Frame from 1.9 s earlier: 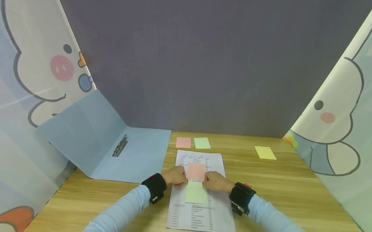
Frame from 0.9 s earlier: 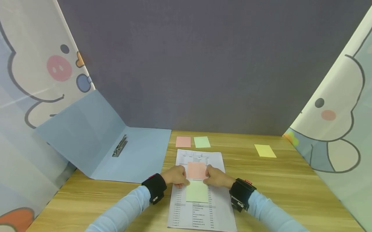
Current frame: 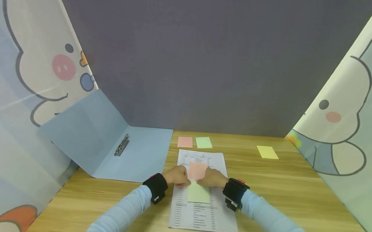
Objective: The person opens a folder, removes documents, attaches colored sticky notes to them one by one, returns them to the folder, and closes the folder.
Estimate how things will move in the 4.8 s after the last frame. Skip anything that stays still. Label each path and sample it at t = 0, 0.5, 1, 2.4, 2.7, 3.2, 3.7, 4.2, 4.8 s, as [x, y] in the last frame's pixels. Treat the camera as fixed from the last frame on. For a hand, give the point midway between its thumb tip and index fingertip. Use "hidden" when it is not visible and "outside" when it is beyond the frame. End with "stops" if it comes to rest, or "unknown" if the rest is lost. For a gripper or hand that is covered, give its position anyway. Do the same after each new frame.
right hand: [201, 183] [206, 187] [200, 186] [196, 183] [204, 186] [207, 187] [203, 188] [201, 187] [207, 189]

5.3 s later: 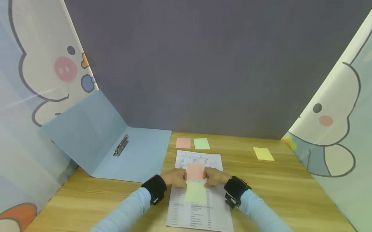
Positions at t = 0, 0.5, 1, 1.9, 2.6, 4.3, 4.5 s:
left hand: [183, 189] [190, 222] [190, 225] [189, 220] [192, 224] [192, 217] [192, 217]
right hand: [204, 187] [205, 187] [217, 175] [222, 218] [219, 216] [225, 212] [225, 214]

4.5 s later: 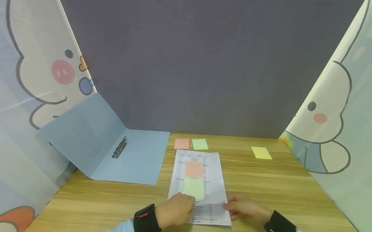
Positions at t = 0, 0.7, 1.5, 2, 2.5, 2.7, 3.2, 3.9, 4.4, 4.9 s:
printed sheet with pink and green notes: [198, 185] [176, 158] [146, 153] [142, 156] stops
left hand: [192, 217] [159, 173] [115, 157] [108, 163] [165, 212] [170, 218] [168, 220] [169, 219] [173, 218] [164, 220]
right hand: [224, 213] [225, 214] [224, 213] [223, 212] [223, 212] [223, 213] [228, 198] [221, 207] unknown

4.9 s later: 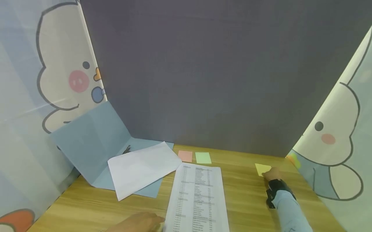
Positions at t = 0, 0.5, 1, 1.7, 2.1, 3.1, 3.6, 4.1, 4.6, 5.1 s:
yellow sticky note pad: [264, 170] [258, 171] [250, 168] [200, 189] [194, 198] [176, 200] [178, 201] [182, 202] [184, 203] [185, 202]
left hand: outside outside [168, 227] [194, 195] [188, 197] [182, 178] [184, 180] [190, 181] stops
right hand: [271, 177] [268, 176] [254, 176] [208, 193] [207, 192] [193, 205] [196, 208] [186, 217] [186, 221] [189, 217]

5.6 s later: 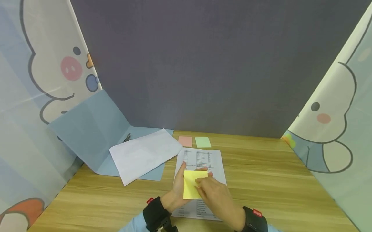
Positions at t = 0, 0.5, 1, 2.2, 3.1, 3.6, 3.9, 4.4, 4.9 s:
yellow sticky note pad: [195, 185] [195, 187] [195, 187] [196, 186] [195, 186] [208, 150] [215, 146] [223, 141] [222, 140]
single yellow sticky note: hidden [196, 181] [197, 178] [204, 171] [207, 170] [216, 169] [226, 169] [233, 168] [232, 168]
left hand: [197, 167] [196, 170] [195, 169] [194, 170] [195, 178] [209, 156] [215, 152] [218, 145] [218, 148]
right hand: [197, 191] [200, 188] [204, 187] [209, 183] [214, 181] [225, 181] [236, 181] [245, 183] [242, 181]

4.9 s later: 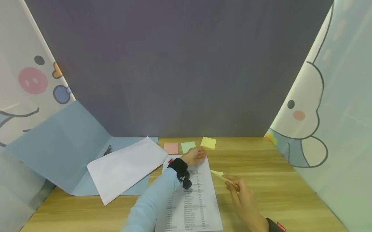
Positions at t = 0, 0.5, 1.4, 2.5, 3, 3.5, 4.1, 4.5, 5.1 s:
single yellow sticky note: [219, 175] [214, 176] [207, 183] [191, 198] [188, 194] [187, 187] [187, 182] stops
left hand: [205, 152] [202, 173] [194, 179] [179, 190] [176, 189] [176, 185] [174, 182] stops
right hand: [230, 188] [222, 185] [212, 193] [201, 190] [198, 187] [195, 182] [193, 178] stops

